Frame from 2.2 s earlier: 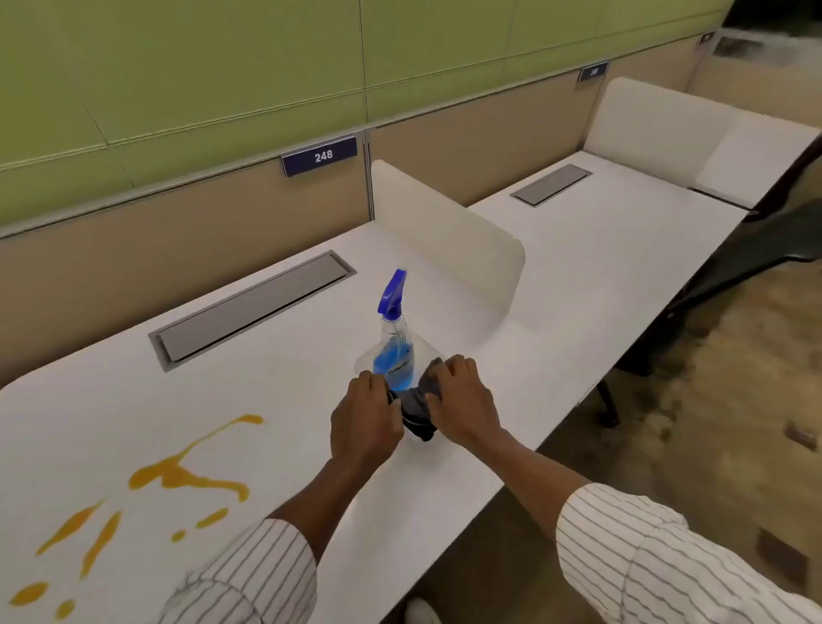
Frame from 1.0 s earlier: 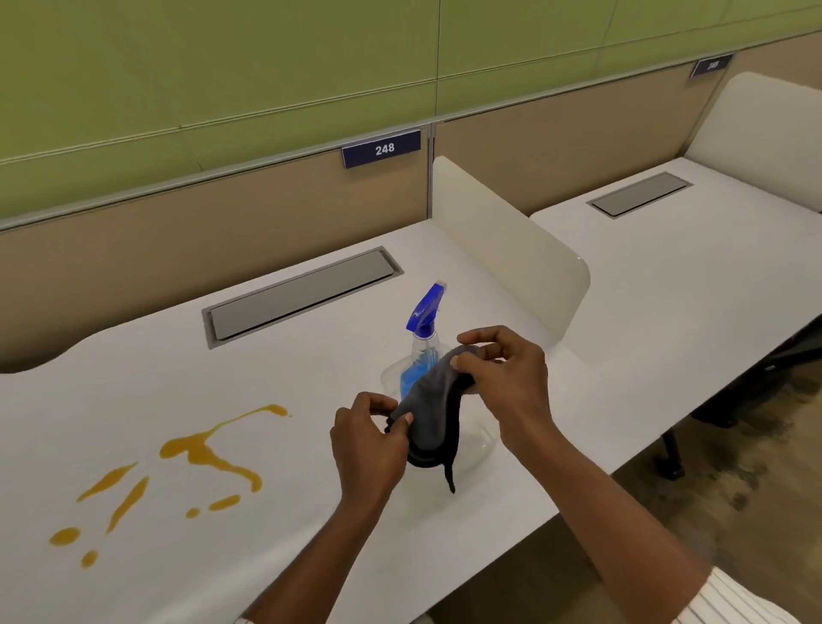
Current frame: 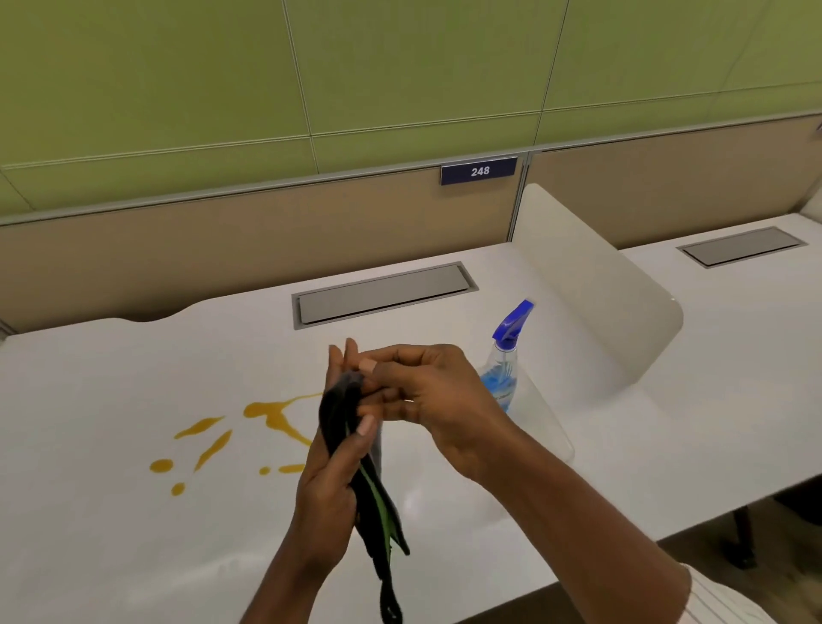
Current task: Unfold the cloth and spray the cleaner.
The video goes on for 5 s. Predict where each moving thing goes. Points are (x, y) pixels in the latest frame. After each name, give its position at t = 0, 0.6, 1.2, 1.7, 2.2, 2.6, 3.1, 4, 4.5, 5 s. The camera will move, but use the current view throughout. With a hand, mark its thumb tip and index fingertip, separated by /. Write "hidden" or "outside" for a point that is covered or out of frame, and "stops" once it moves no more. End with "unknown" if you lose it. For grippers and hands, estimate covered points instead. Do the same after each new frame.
gray and green cloth: (363, 470) (346, 488) (322, 484) (318, 489) (314, 493) (290, 496) (250, 467) (242, 470) (241, 472) (249, 477)
blue cleaner spray bottle: (503, 360) (503, 360) (503, 360) (503, 360) (496, 372) (494, 346) (392, 442) (375, 485) (371, 494) (384, 470)
left hand: (374, 415)/(365, 373) (351, 441)/(351, 372) (275, 404)/(283, 415) unknown
right hand: (368, 365)/(359, 367) (347, 397)/(366, 390) (343, 398)/(361, 390) (487, 363)/(531, 346) (478, 336)/(502, 323) (473, 318)/(493, 294) (340, 417)/(340, 397) (288, 467)/(320, 464) (281, 490)/(315, 479) (329, 428)/(335, 427)

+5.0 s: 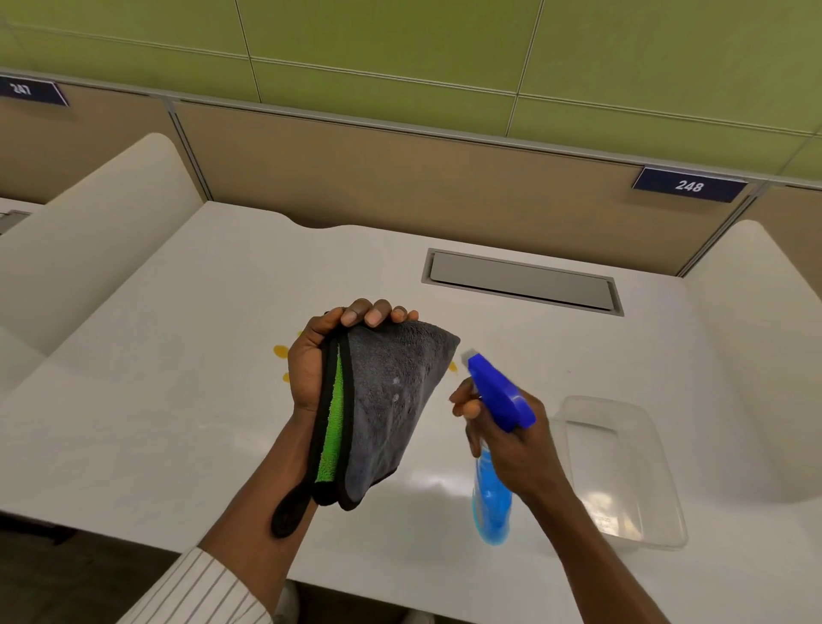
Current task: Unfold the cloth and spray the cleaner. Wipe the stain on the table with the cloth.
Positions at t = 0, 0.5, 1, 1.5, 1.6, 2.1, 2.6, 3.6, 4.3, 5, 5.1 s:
gray and green cloth: (375, 401) (373, 450) (375, 451) (366, 446) (364, 446) (324, 447) (384, 449) (366, 412) (401, 425) (374, 458) (351, 446)
blue cleaner spray bottle: (495, 457) (537, 363) (544, 337) stops
left hand: (357, 314)/(358, 324) (354, 355)/(357, 368) (357, 362)/(359, 375) (348, 360)/(350, 371) (348, 360)/(350, 371) (319, 362)/(318, 368) (272, 412)/(289, 389) (227, 501)/(214, 434) stops
right hand: (469, 394)/(463, 393) (534, 324)/(537, 318) (542, 293)/(546, 285) (538, 342)/(580, 339) (520, 374)/(558, 366) (352, 448)/(352, 431) (400, 444)/(403, 442) (328, 440)/(346, 408) (361, 450)/(378, 418) (323, 477)/(350, 445) (305, 476)/(326, 438)

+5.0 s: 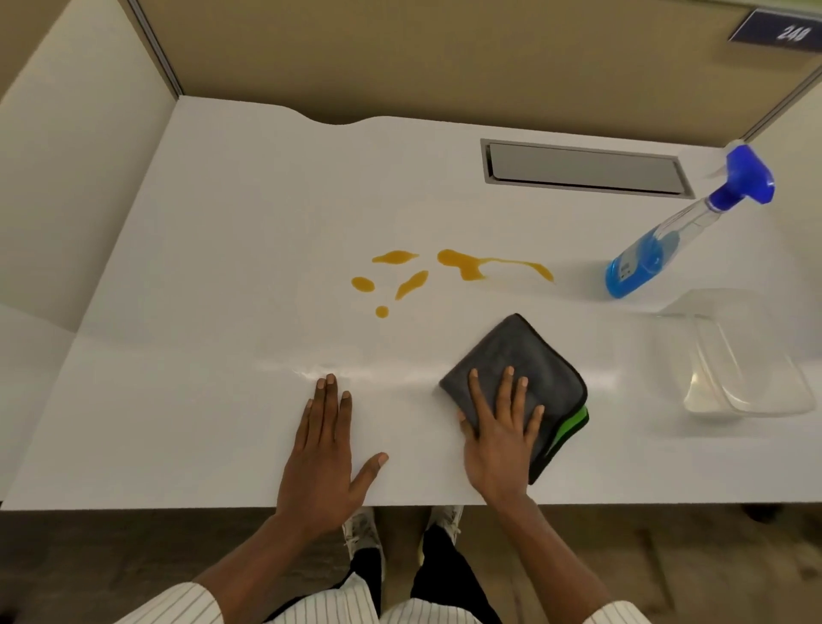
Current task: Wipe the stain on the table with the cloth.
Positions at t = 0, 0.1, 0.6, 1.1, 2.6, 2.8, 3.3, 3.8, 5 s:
gray and green cloth: (518, 383) (488, 375) (499, 382) (527, 386) (545, 300) (550, 323) (544, 296) (539, 276) (517, 273)
left hand: (382, 450)/(342, 390) (383, 450)/(343, 390) (384, 449)/(344, 390) (384, 449)/(344, 390) (451, 430)/(408, 398) (472, 424)/(433, 389) (488, 411)/(451, 372) (487, 409)/(450, 374) (499, 382)/(462, 340)
right hand: (467, 411)/(482, 374) (445, 412)/(455, 371) (450, 419)/(462, 378) (472, 403)/(491, 366) (514, 337)/(514, 299) (510, 355)/(519, 316) (506, 329)/(514, 290) (508, 309)/(509, 273) (482, 302)/(483, 268)

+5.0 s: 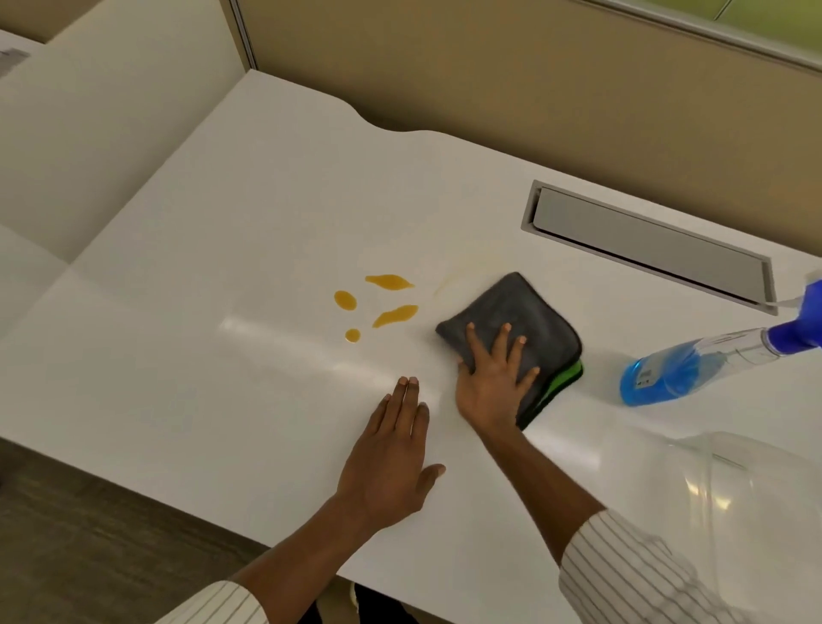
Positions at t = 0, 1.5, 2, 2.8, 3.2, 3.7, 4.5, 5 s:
gray and green cloth: (512, 340) (475, 297) (457, 284) (447, 309) (453, 271) (431, 270) (378, 312) (365, 311)
left hand: (444, 456)/(423, 394) (425, 449)/(401, 393) (420, 448)/(399, 390) (419, 446)/(396, 382) (413, 447)/(394, 386) (400, 448)/(387, 391) (362, 454)/(341, 395) (356, 458)/(339, 398)
right hand: (463, 358)/(478, 322) (448, 332)/(444, 300) (428, 319)/(424, 287) (417, 348)/(413, 310) (422, 300)/(422, 269) (401, 301)/(400, 269) (346, 353)/(345, 318) (328, 346)/(329, 309)

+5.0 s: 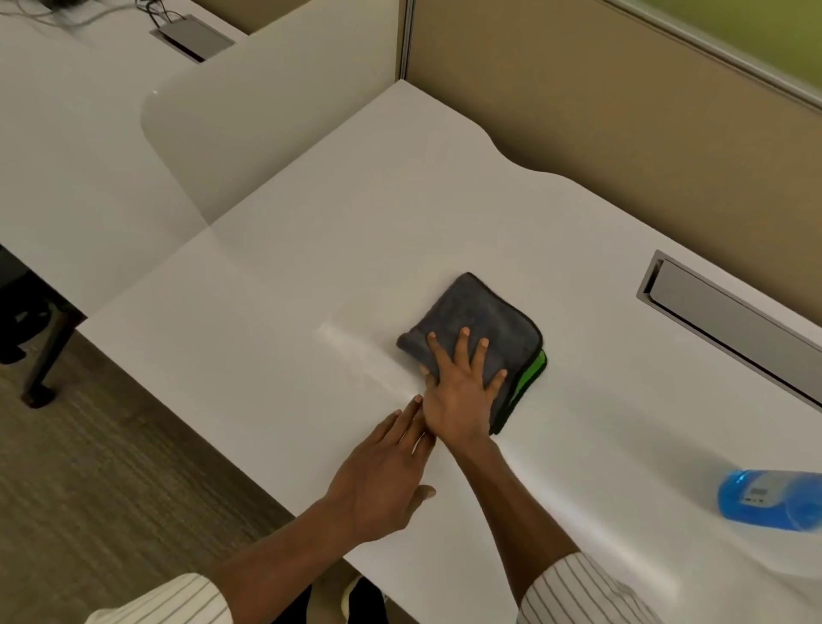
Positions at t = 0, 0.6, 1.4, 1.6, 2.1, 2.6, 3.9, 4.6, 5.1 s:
gray and green cloth: (474, 342) (486, 355) (474, 346) (507, 355) (508, 333) (518, 301) (626, 407) (599, 462) (596, 476)
left hand: (435, 488)/(431, 421) (426, 481)/(432, 417) (387, 490)/(407, 427) (386, 478)/(405, 420) (382, 461)/(397, 401) (375, 468)/(390, 409) (450, 501)/(462, 431) (469, 539)/(482, 459) (446, 556)/(459, 475)
right hand: (429, 365)/(437, 330) (446, 387)/(448, 350) (438, 382)/(442, 337) (461, 376)/(479, 336) (467, 349)/(481, 313) (482, 322)/(488, 287) (574, 403)/(597, 373) (540, 478)/(566, 435) (538, 505)/(564, 454)

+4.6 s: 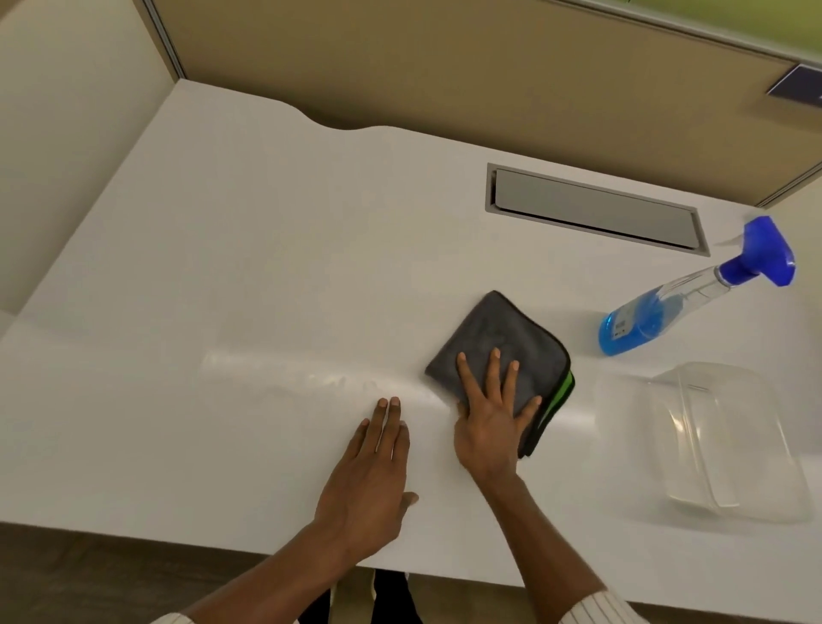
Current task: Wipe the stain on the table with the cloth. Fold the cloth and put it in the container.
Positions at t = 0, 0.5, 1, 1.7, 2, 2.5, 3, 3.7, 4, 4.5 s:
gray and green cloth: (502, 363) (504, 375) (447, 372) (366, 384) (343, 341) (304, 339) (276, 348) (302, 287) (380, 330) (373, 428)
left hand: (422, 482)/(405, 410) (411, 507)/(394, 434) (380, 501)/(333, 438) (323, 490)/(271, 428) (304, 492)/(250, 424) (272, 495)/(230, 431) (245, 497)/(213, 435) (247, 500)/(213, 440) (266, 497)/(221, 446) (322, 472)/(298, 414)
right hand: (465, 400)/(469, 354) (472, 423)/(471, 370) (426, 430)/(414, 379) (344, 450)/(323, 394) (342, 394)/(307, 351) (298, 400)/(266, 350) (255, 407)/(230, 349) (284, 335)/(264, 292) (356, 376)/(343, 322) (384, 476)/(366, 438)

